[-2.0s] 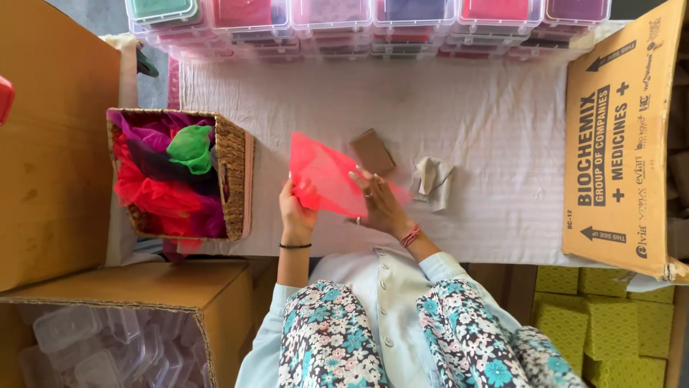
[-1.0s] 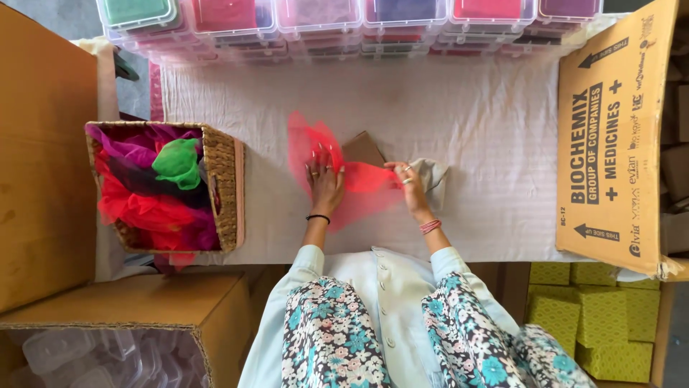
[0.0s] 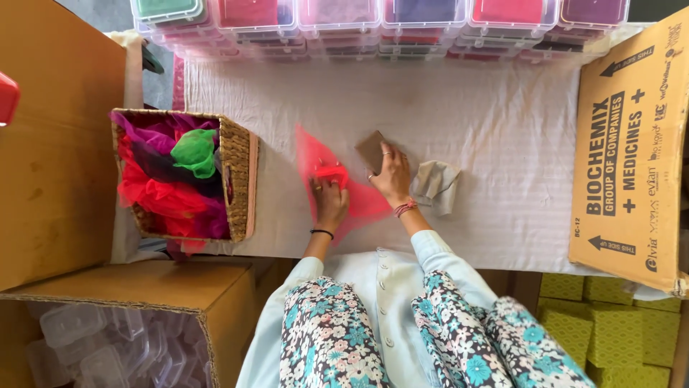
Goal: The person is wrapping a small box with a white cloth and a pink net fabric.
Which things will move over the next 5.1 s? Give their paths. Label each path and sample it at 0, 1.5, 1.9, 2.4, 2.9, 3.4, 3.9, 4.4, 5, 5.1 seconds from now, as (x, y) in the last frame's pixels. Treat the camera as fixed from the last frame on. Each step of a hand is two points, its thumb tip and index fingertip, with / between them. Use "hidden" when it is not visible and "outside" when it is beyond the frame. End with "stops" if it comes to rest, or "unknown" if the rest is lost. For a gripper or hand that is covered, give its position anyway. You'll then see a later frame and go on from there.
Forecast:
pink net fabric: (338, 183) (369, 163) (370, 160) (369, 162) (376, 160) (380, 163) (378, 172) stops
small brown box: (376, 152) (374, 159) (373, 161) (372, 164) stops
left hand: (344, 189)/(337, 177) (357, 123)/(348, 108) (357, 162)/(350, 154) (356, 183)/(356, 149) (359, 177)/(341, 143) (352, 198)/(342, 176) (342, 206)/(334, 189) (366, 193)/(359, 187) (343, 162)/(328, 164) (344, 160)/(329, 162)
right hand: (369, 171)/(384, 141) (380, 179)/(378, 147) (384, 179)/(387, 149) (390, 179)/(392, 145) (399, 144)/(416, 117) (401, 180)/(407, 172) (415, 203)/(416, 199) (387, 187)/(391, 176) (413, 162)/(414, 172) (414, 158)/(414, 168)

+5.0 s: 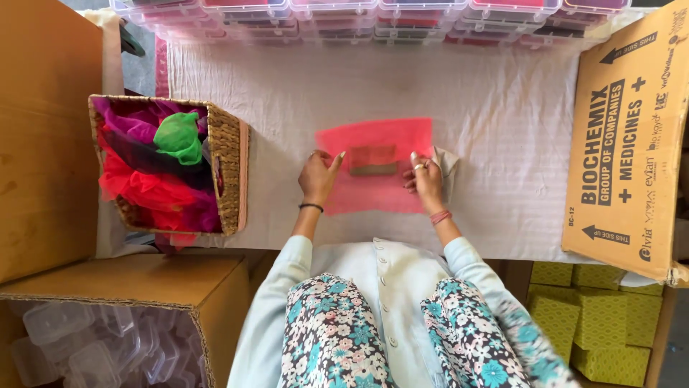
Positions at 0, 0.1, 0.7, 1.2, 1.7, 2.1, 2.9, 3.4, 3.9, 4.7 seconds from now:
left hand: (341, 155)/(325, 157) (342, 153)/(326, 154) (314, 108)/(317, 101) (361, 211)/(352, 189) (359, 202)/(360, 197) (367, 205)/(369, 201) (360, 211)/(361, 207) (360, 211)/(361, 206) (360, 211)/(360, 208) (365, 203)/(366, 199)
right hand: (413, 155)/(413, 165) (414, 150)/(413, 160) (424, 101)/(413, 98) (397, 202)/(407, 172) (393, 200)/(396, 174) (384, 176)/(386, 139) (387, 182)/(389, 146) (385, 182)/(391, 146) (384, 182)/(392, 145) (393, 142)/(397, 136)

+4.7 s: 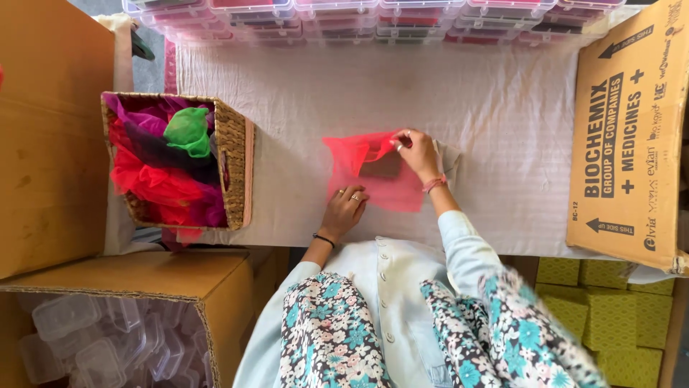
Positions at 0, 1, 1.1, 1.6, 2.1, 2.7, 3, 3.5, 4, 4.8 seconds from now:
pink net fabric: (372, 169) (375, 135) (375, 136) (377, 129) (373, 142) (383, 140) (385, 144) (387, 145) (390, 154) (386, 160)
left hand: (364, 202)/(365, 197) (369, 151)/(365, 146) (368, 151)/(363, 146) (348, 163)/(343, 153) (340, 151)/(333, 156) (349, 137)/(340, 138) (351, 136)/(342, 134) (387, 169)/(378, 143) (384, 170)/(376, 151) (372, 194)/(372, 160)
right hand: (391, 141)/(395, 135) (404, 163)/(408, 163) (414, 148)/(412, 154) (408, 136)/(406, 140) (403, 138)/(403, 139) (420, 150)/(420, 151) (418, 149)/(420, 152) (417, 149)/(419, 149) (411, 151)/(413, 155) (410, 148)/(412, 147)

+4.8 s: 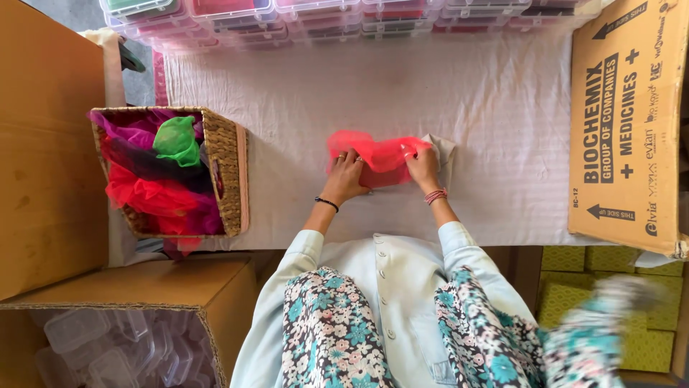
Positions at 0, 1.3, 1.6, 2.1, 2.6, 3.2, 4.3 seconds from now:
pink net fabric: (379, 157) (375, 152) (379, 148) (374, 148) (376, 168) (370, 173) (372, 166)
small brown box: (380, 171) (373, 173) (370, 175) (372, 177) (374, 190) stops
left hand: (367, 192)/(365, 158) (372, 191)/(361, 153) (367, 191)/(361, 156) (345, 138)/(322, 125) (335, 144)/(318, 142) (327, 182)/(315, 180) (358, 158)/(361, 131)
right hand: (402, 144)/(404, 143) (405, 144)/(411, 133) (369, 188)/(365, 157) (370, 196)/(368, 158) (376, 206)/(368, 173) stops

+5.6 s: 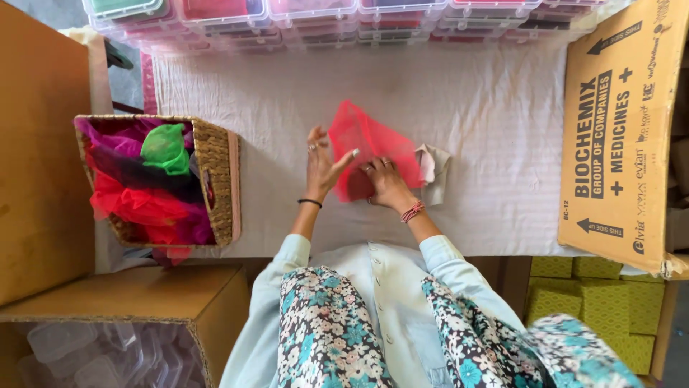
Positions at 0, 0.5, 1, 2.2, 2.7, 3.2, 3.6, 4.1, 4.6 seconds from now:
pink net fabric: (371, 151) (358, 161) (354, 158) (366, 154) (351, 159) (357, 154) (358, 163) (367, 167) (361, 168)
left hand: (354, 153)/(318, 125) (317, 188)/(314, 196) (359, 190)/(358, 178) (378, 195)/(370, 169) (369, 203)/(368, 169) (366, 205)/(369, 172) (370, 205)/(364, 176) (370, 204)/(365, 176) (363, 205)/(351, 170)
right hand: (370, 200)/(361, 165) (368, 199)/(361, 164) (367, 198)/(361, 166) (390, 135)/(399, 114) (367, 129)/(360, 89) (373, 114)/(373, 115) (378, 152)/(376, 150) (395, 156)/(390, 166) (374, 142)/(379, 144)

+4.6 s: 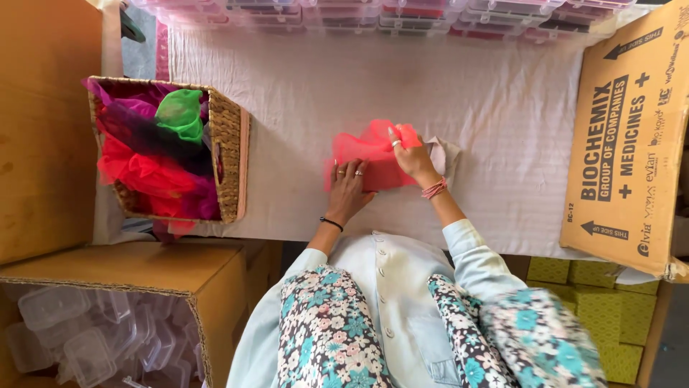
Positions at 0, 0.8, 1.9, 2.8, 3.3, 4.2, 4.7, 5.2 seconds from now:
pink net fabric: (375, 156) (379, 181) (378, 180) (383, 178) (381, 162) (376, 164) (375, 165) (381, 174)
left hand: (374, 194)/(365, 158) (359, 191)/(337, 162) (367, 198)/(370, 171) (363, 185)/(368, 168) (355, 167)/(344, 167) (358, 163)/(351, 160) (359, 164)/(360, 159) (356, 171)/(359, 163)
right hand: (391, 131)/(395, 133) (382, 197)/(383, 193) (391, 191)/(393, 191) (399, 178)/(408, 172) (433, 135)/(428, 130) (399, 149)/(426, 114) (383, 147)/(378, 140) (389, 179)/(384, 173)

